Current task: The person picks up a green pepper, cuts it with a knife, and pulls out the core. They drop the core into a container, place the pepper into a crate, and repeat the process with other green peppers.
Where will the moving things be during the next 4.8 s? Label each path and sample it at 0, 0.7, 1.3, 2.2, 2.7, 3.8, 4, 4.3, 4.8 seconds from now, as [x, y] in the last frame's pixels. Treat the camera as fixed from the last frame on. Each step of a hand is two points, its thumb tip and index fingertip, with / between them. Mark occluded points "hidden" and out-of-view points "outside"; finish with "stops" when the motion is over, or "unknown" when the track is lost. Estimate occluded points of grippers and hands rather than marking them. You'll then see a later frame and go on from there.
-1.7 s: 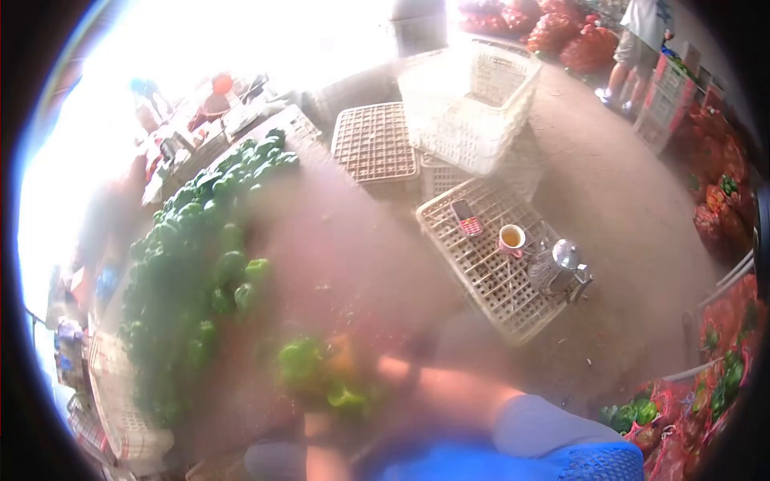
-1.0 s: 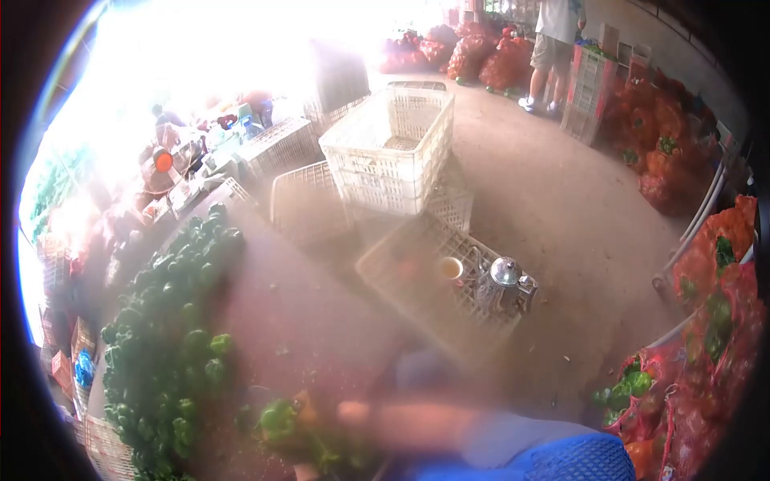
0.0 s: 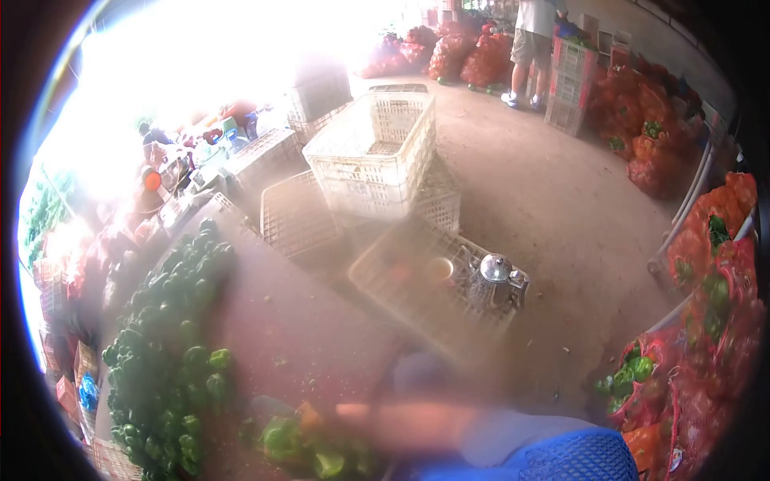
curved knife: [272, 405] [271, 403] [274, 398] [279, 391] [282, 390] [292, 424] [282, 402] [285, 425] [297, 433]
large green pepper: [303, 445] [298, 447] [305, 445] [285, 442] [286, 440] [295, 451] [295, 454] outside outside
pale pepper core: hidden hidden hidden hidden [283, 420] [284, 435] [285, 423] [299, 442] hidden
right hand: [298, 434]/[294, 431] [297, 439]/[290, 435] [295, 429]/[292, 428] [286, 419]/[284, 420] [286, 421]/[278, 413] [290, 435]/[280, 424] [293, 425]/[278, 412] [305, 444]/[296, 439] [320, 442]/[314, 439]

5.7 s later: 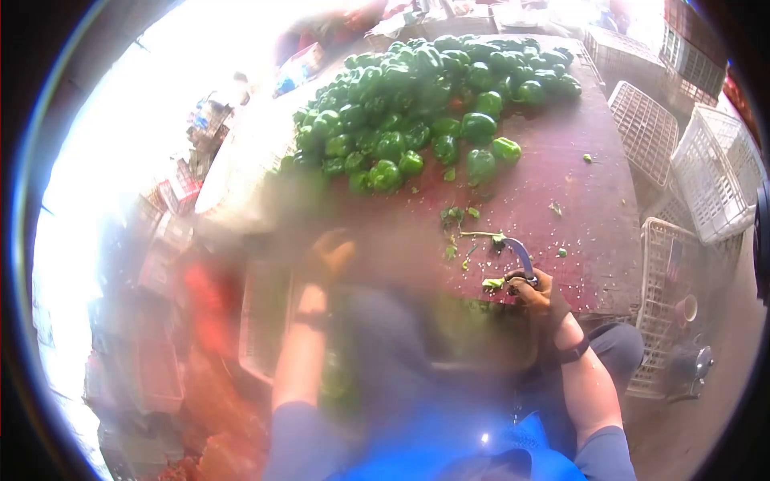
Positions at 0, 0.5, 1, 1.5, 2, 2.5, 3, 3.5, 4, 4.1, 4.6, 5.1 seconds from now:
curved knife: [522, 259] [562, 234] [565, 232] [563, 239] [556, 231] [562, 234] [567, 229] [578, 228] [563, 228] [559, 226] [554, 234] hidden
red-green pepper: [456, 105] hidden hidden hidden [470, 123] [481, 131] [515, 156] [550, 203] [552, 213] [550, 212] [547, 209] [539, 208]
left hand: [349, 246]/[342, 233] [481, 106]/[465, 83] [477, 102]/[458, 80] [478, 110]/[464, 86] [476, 136]/[462, 118] [475, 149]/[471, 124] [514, 175]/[503, 148] [550, 229]/[549, 218] [543, 230]/[542, 208] [543, 230]/[540, 206] [538, 225]/[533, 200] [535, 213]/[524, 183]
right hand: [514, 282]/[510, 278] [549, 247]/[542, 244] [552, 241]/[548, 241] [549, 249]/[545, 247] [544, 241]/[540, 239] [546, 248]/[539, 243] [554, 244]/[549, 243] [565, 235]/[563, 234] [557, 244]/[561, 236] [553, 244]/[562, 229] [540, 238]/[545, 245] [534, 267]/[537, 267]

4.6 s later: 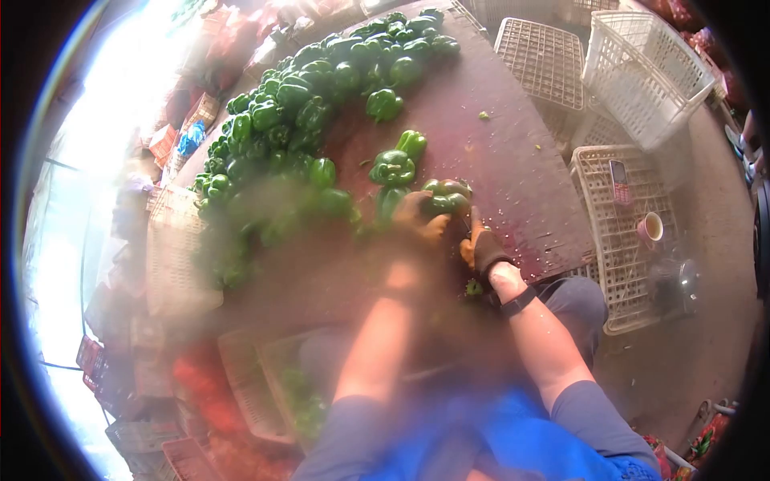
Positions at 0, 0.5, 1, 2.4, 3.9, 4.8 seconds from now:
curved knife: [473, 212] hidden hidden [479, 209] [436, 219] [440, 217]
red-green pepper: [446, 198] [439, 197] [459, 240] [452, 240] [421, 229] [422, 239]
left hand: [444, 217]/[430, 194] [439, 203]/[418, 176] [449, 251]/[445, 229] [443, 257]/[429, 224] [427, 267]/[426, 247] [440, 262]/[423, 256]
right hand: [457, 223]/[468, 225] [463, 253]/[467, 250] [468, 272]/[470, 245] [466, 241]/[468, 233] [434, 244]/[443, 226] [438, 239]/[440, 227]

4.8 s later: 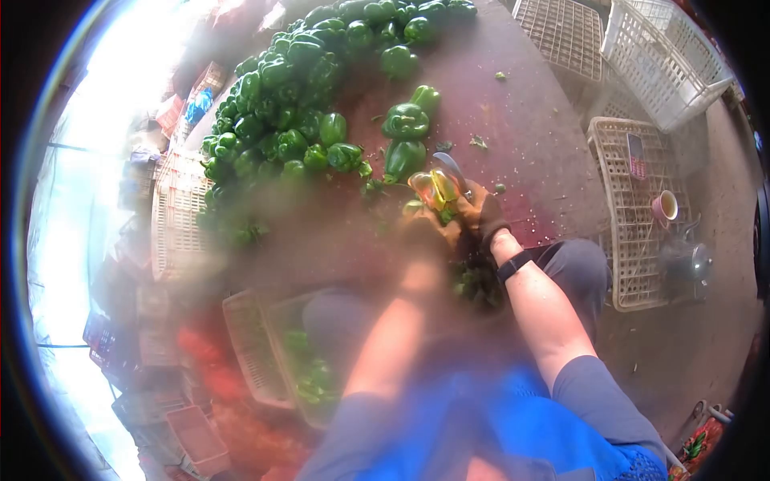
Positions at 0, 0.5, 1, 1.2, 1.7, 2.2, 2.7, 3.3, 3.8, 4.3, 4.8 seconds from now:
curved knife: [454, 172] [449, 167] [459, 159] [447, 183] [443, 185] [456, 164] [488, 151] [491, 160] [504, 155] [492, 172] [451, 188]
red-green pepper: [434, 194] [434, 198] [433, 206] [425, 221] [377, 249] [115, 251] hidden hidden hidden hidden hidden
dark green pepper: [405, 121] [405, 121] [405, 121] [405, 121] [405, 121] [405, 121] [405, 121] [411, 119] [418, 114] [463, 194] [440, 200]
left hand: [452, 218]/[435, 211] [445, 222]/[446, 208] [420, 236]/[399, 214] [410, 226]/[403, 210] [357, 271]/[371, 237] [134, 251]/[142, 231] [312, 197]/[311, 187] [423, 136]/[394, 100] [405, 120]/[396, 99] [465, 217]/[444, 178] [449, 215]/[427, 193]
right hand: [451, 194]/[453, 183] [453, 193]/[453, 184] [462, 191]/[454, 184] [440, 212]/[440, 196] [432, 229]/[419, 209] [443, 195]/[434, 182] [477, 184]/[471, 175] [493, 194]/[490, 178] [503, 183]/[498, 169] [480, 201]/[480, 189] [461, 204]/[465, 183]

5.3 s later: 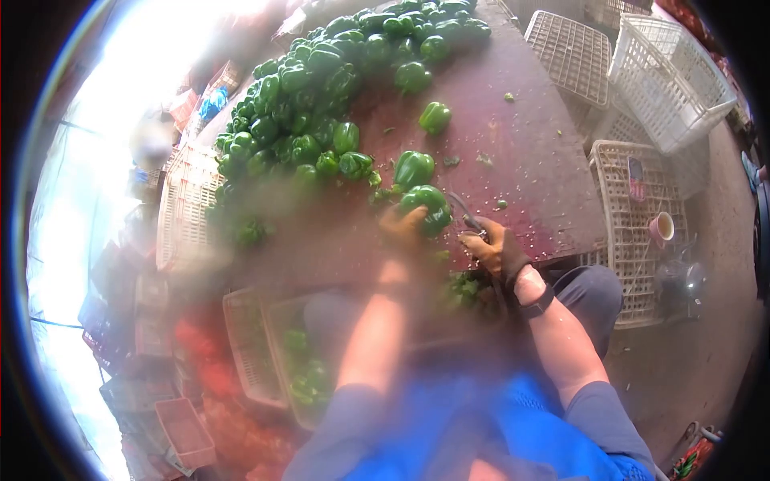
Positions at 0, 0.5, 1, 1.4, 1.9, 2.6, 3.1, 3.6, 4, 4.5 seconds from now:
curved knife: [467, 216] [487, 194] [500, 188] [499, 186] [505, 185] [468, 204] [449, 192] [452, 191] [446, 198] [417, 237]
dark green pepper: [425, 209] [458, 232] [460, 224] [461, 222] [465, 214] [436, 211] [426, 213] [424, 218] [417, 227] [358, 279]
left hand: [428, 206]/[422, 200] [455, 227]/[448, 216] [449, 223]/[444, 218] [446, 220]/[446, 216] [436, 208]/[437, 199] [442, 237]/[428, 223] [430, 242]/[429, 230] [420, 254]/[427, 244] [413, 231]/[409, 216] [329, 287]/[334, 263]
right hand: [461, 238]/[466, 222] [466, 233]/[464, 215] [477, 219]/[475, 216] [480, 215]/[477, 214] [483, 210]/[483, 209] [443, 212]/[456, 193] [432, 223]/[438, 203] [441, 224]/[440, 203] [442, 236]/[437, 210] [404, 264]/[385, 232]

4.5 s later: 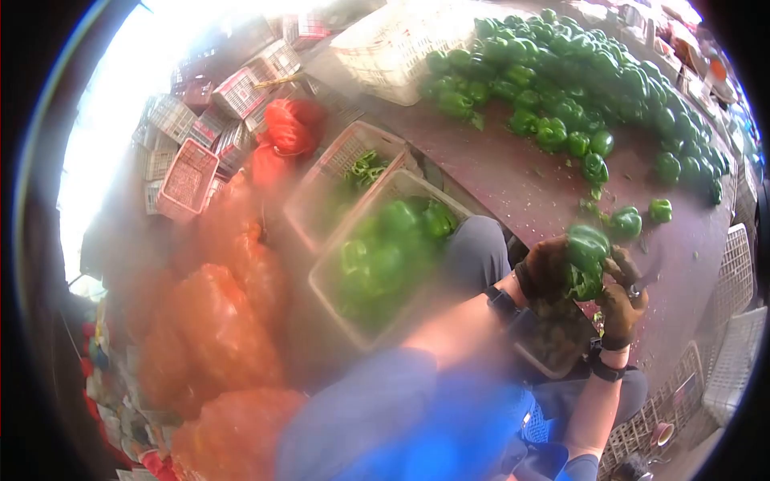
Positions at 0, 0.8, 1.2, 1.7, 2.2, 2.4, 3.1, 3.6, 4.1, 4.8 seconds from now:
curved knife: [640, 283] hidden hidden hidden hidden hidden [655, 289] [658, 285] [652, 287] [644, 289]
left hand: [575, 243]/[593, 233] [387, 200]/[371, 186] [412, 221]/[400, 191] [424, 206]/[425, 197] [473, 256]/[476, 229] [407, 289]/[404, 255] [428, 272]/[423, 245] [425, 287]/[425, 267] [368, 270]/[361, 256] [616, 205]/[611, 178]
right hand: [616, 287]/[623, 253] [652, 303]/[651, 297] [640, 309]/[641, 302] [626, 302]/[632, 295] [630, 298]/[633, 292] [623, 313]/[625, 304] [631, 298]/[632, 293] [630, 300]/[633, 295] [625, 304]/[631, 293] [643, 289]/[640, 283]

